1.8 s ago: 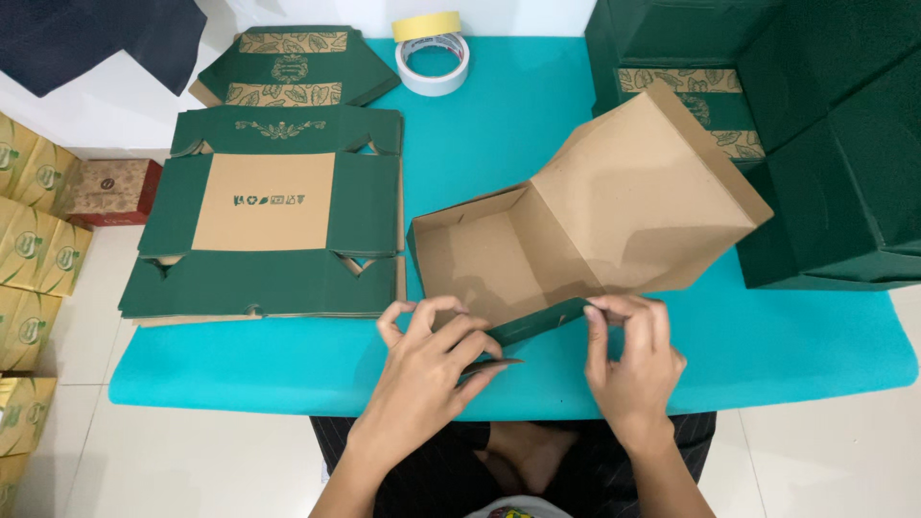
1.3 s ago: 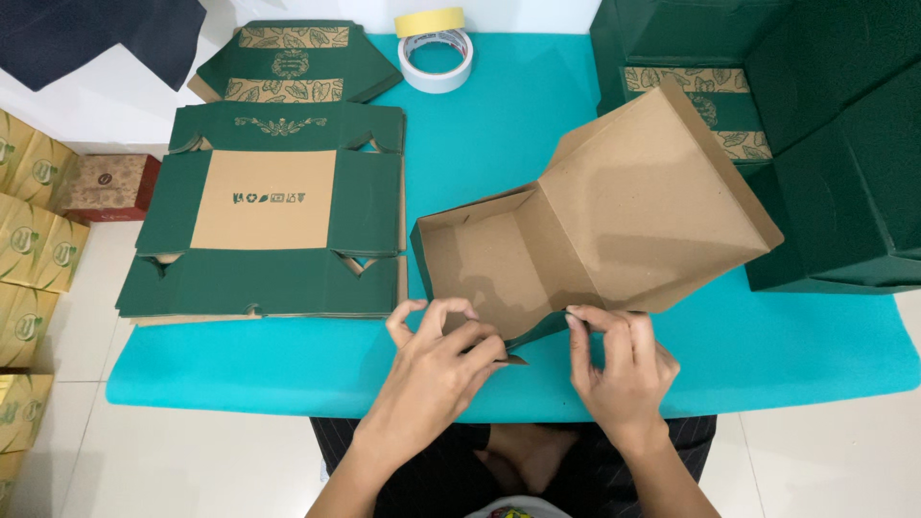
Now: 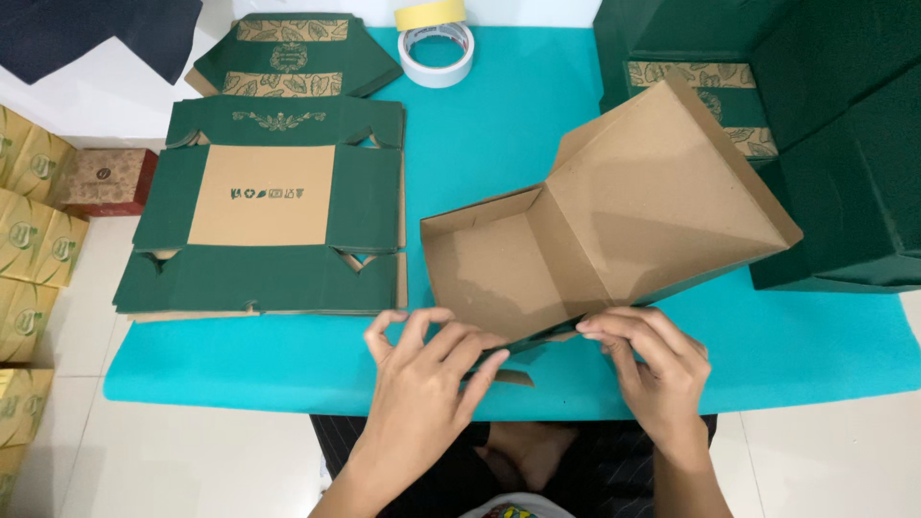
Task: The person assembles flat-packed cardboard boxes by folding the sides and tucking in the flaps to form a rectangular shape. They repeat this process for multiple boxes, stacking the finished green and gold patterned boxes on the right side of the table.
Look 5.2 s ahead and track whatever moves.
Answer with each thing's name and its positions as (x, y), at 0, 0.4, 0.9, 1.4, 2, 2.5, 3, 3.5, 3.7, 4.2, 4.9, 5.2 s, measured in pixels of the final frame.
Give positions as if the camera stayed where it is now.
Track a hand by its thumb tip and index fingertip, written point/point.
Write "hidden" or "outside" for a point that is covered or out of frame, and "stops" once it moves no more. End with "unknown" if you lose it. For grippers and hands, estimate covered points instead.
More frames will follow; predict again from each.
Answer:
green and gold cardboard box: (576, 245) (581, 245) (586, 244) (574, 246) (569, 251) (566, 251) (559, 253) (554, 270) (555, 267) (554, 307) (549, 316) (550, 319)
left hand: (504, 354)/(495, 351) (494, 340)/(507, 348) (490, 339)/(509, 348) (529, 405)/(508, 382) (501, 365)/(477, 368) (500, 361)/(522, 350) (499, 415)/(502, 360) (469, 367)/(445, 291) (441, 311)/(407, 224) (443, 257)/(467, 214) (432, 365)/(452, 296) (438, 369)/(453, 298)
right hand: (605, 321)/(586, 327) (598, 326)/(577, 335) (585, 331)/(572, 341) (577, 339)/(554, 330) (571, 339)/(554, 335) (571, 344)/(553, 340) (575, 352)/(575, 342) (614, 314)/(611, 310) (683, 270)/(716, 234) (686, 267)/(668, 240) (643, 359)/(626, 313) (646, 356)/(621, 316)

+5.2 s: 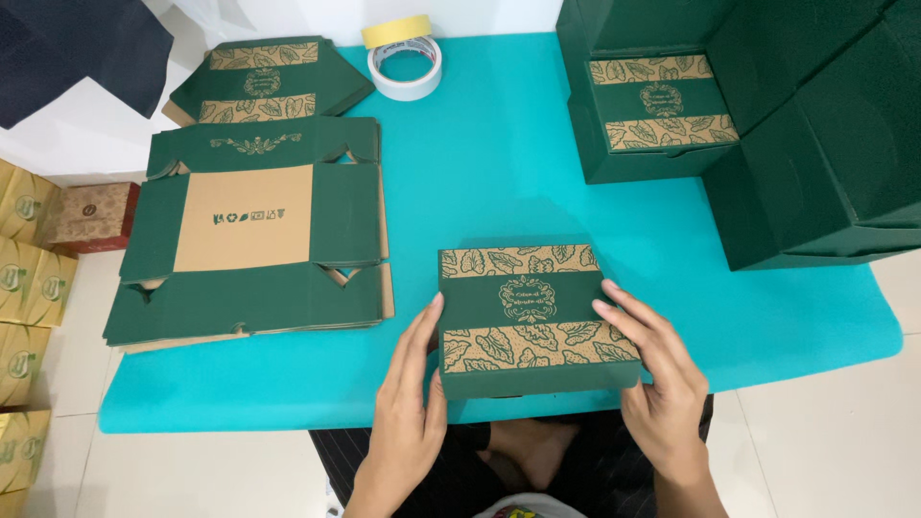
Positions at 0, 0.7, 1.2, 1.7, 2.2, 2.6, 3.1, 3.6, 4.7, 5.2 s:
green and gold cardboard box: (532, 315) (526, 322) (525, 321) (519, 319) (524, 318) (523, 320) (556, 278) (707, 77) (721, 37) (565, 66)
left hand: (428, 373)/(438, 303) (433, 396)/(440, 310) (465, 398)/(465, 336) (429, 365)/(466, 322) (490, 284)/(479, 225) (433, 438)/(411, 360) (508, 388)/(474, 318) (624, 208)/(597, 134) (614, 225)/(621, 151) (584, 264)/(608, 189)
right hand: (626, 343)/(600, 306) (591, 405)/(586, 319) (598, 390)/(584, 342) (645, 373)/(587, 319) (542, 288)/(547, 222) (617, 432)/(635, 349) (617, 407)/(645, 337) (732, 200)/(800, 144) (639, 209)/(701, 141) (647, 209)/(685, 146)

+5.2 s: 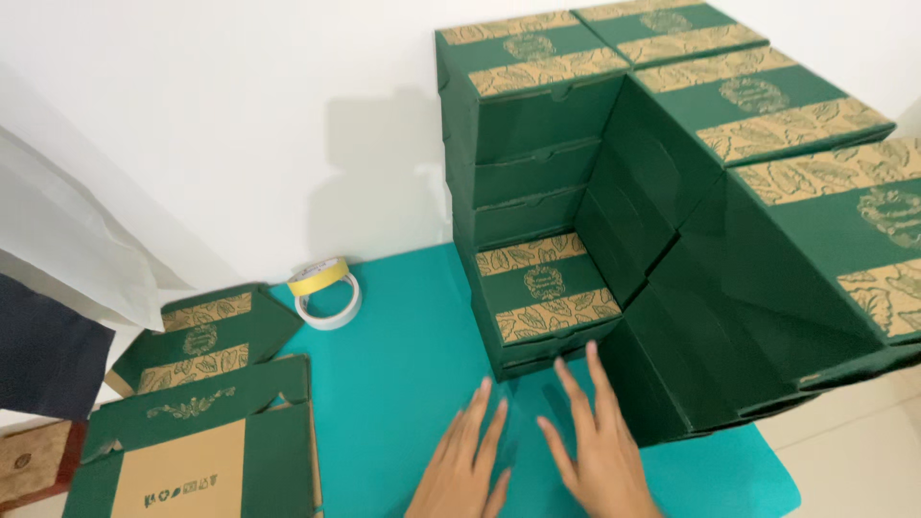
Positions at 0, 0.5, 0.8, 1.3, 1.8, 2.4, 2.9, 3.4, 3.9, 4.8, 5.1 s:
flat green and brown box blank: (187, 432) (187, 432) (187, 432) (187, 432) (187, 432) (187, 432) (187, 432) (191, 453) (205, 441) (217, 412) (392, 415)
left hand: (507, 469)/(507, 405) outside/(437, 505) outside/(455, 516) outside outside outside outside outside outside outside outside
right hand: (541, 421)/(556, 363) outside/(483, 517) (498, 516)/(480, 505) outside/(493, 506) (523, 507)/(509, 489) (508, 510)/(495, 498) (507, 513)/(492, 499) (506, 512)/(490, 499) (508, 512)/(491, 500) outside outside

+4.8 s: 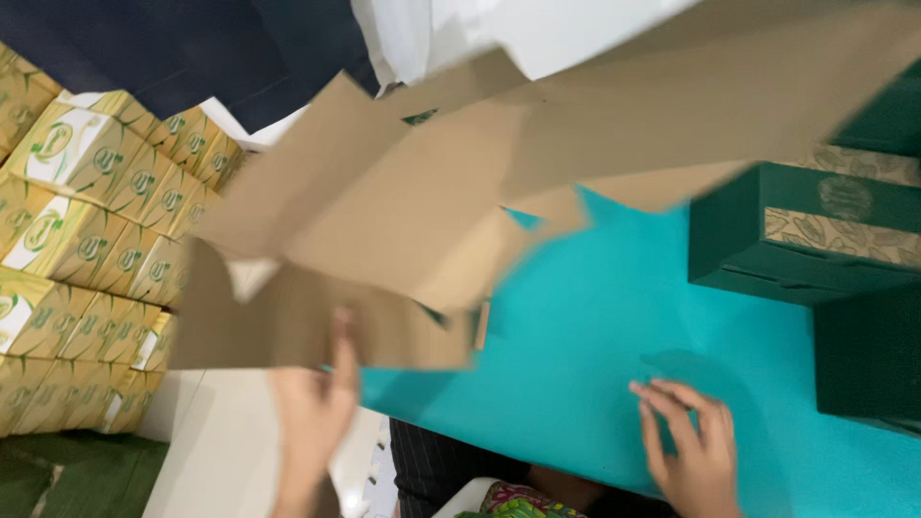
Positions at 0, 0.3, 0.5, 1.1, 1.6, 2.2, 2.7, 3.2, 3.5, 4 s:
flat green and brown box blank: (446, 180) (564, 261) (571, 304) (586, 310) (584, 305) (582, 311) (588, 325) (587, 338) (584, 350) (582, 346)
left hand: (342, 319)/(338, 292) (504, 410)/(498, 387) (519, 432)/(507, 398) (543, 451)/(550, 440) (546, 427)/(566, 385) (547, 440)/(564, 392) (541, 374)/(548, 359) (566, 320)/(581, 278) (580, 330)/(591, 285) (576, 330)/(569, 274)
right hand: (644, 406)/(637, 387) (569, 500)/(575, 442) (591, 474)/(572, 427) (640, 449)/(638, 431) (630, 423)/(609, 392) (593, 452)/(590, 409) (656, 425)/(628, 401) (645, 363)/(631, 340) (602, 414)/(598, 377) (605, 377)/(623, 335)

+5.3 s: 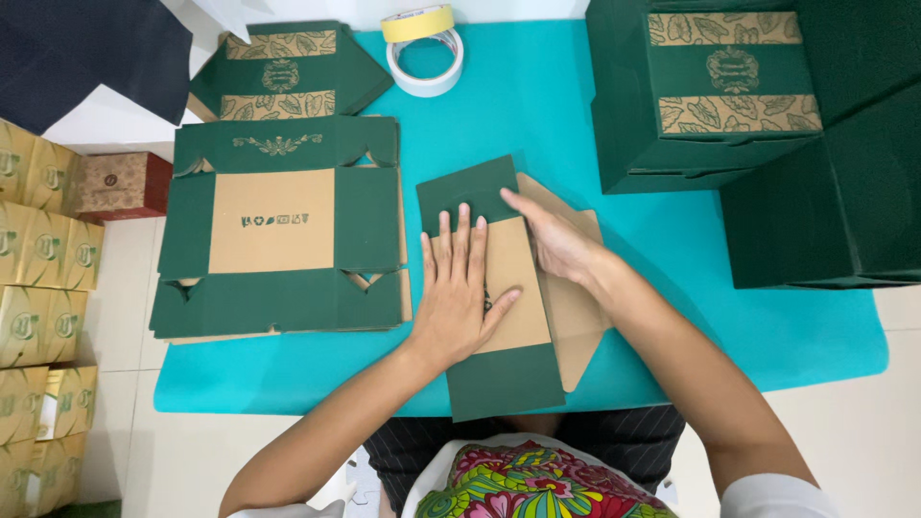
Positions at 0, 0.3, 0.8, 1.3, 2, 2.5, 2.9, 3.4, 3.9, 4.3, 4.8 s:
flat green and brown box blank: (507, 285) (504, 292) (506, 293) (500, 293) (497, 293) (500, 288) (463, 297) (466, 285) (471, 277) stops
left hand: (521, 291)/(484, 220) (521, 296)/(487, 227) (541, 302)/(523, 223) (541, 303)/(522, 224) (528, 310)/(550, 289) (546, 312)/(540, 310) (363, 311)/(360, 322) (332, 343)/(361, 326) (510, 361)/(507, 342) (525, 380)/(542, 333) (540, 400)/(539, 329)
right hand: (498, 196)/(482, 210) (509, 212)/(515, 171) (580, 309)/(615, 248) (500, 330)/(534, 232) (521, 379)/(551, 285) (587, 317)/(601, 291) (621, 317)/(613, 300) (618, 332)/(594, 319) (590, 334)/(584, 318) (584, 319)/(576, 312) (565, 371)/(566, 328)

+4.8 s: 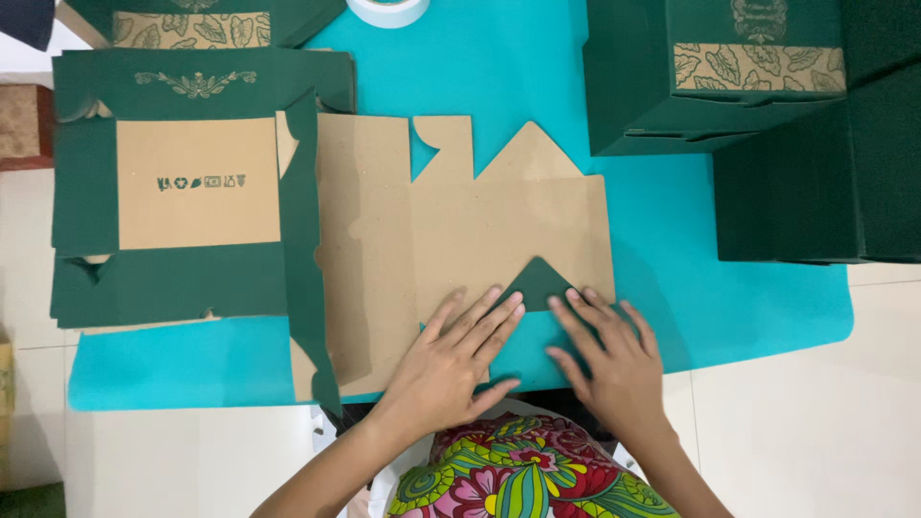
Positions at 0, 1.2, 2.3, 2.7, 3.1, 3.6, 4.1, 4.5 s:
flat green and brown box blank: (446, 248) (446, 237) (462, 258) (461, 241) (460, 244) (457, 244) (449, 242) (450, 239)
left hand: (523, 382)/(524, 306) (454, 307)/(452, 268) (400, 404)/(383, 337) (394, 328)/(348, 290) (390, 310)/(342, 272) (361, 430)/(316, 327) (307, 342)/(282, 315) (313, 322)/(244, 296)
right hand: (549, 347)/(552, 303) (500, 342)/(477, 311) (663, 280)/(657, 257) (503, 364)/(494, 349) (469, 357)/(445, 331) (463, 365)/(445, 339) (433, 370)/(410, 338) (409, 373)/(379, 337)

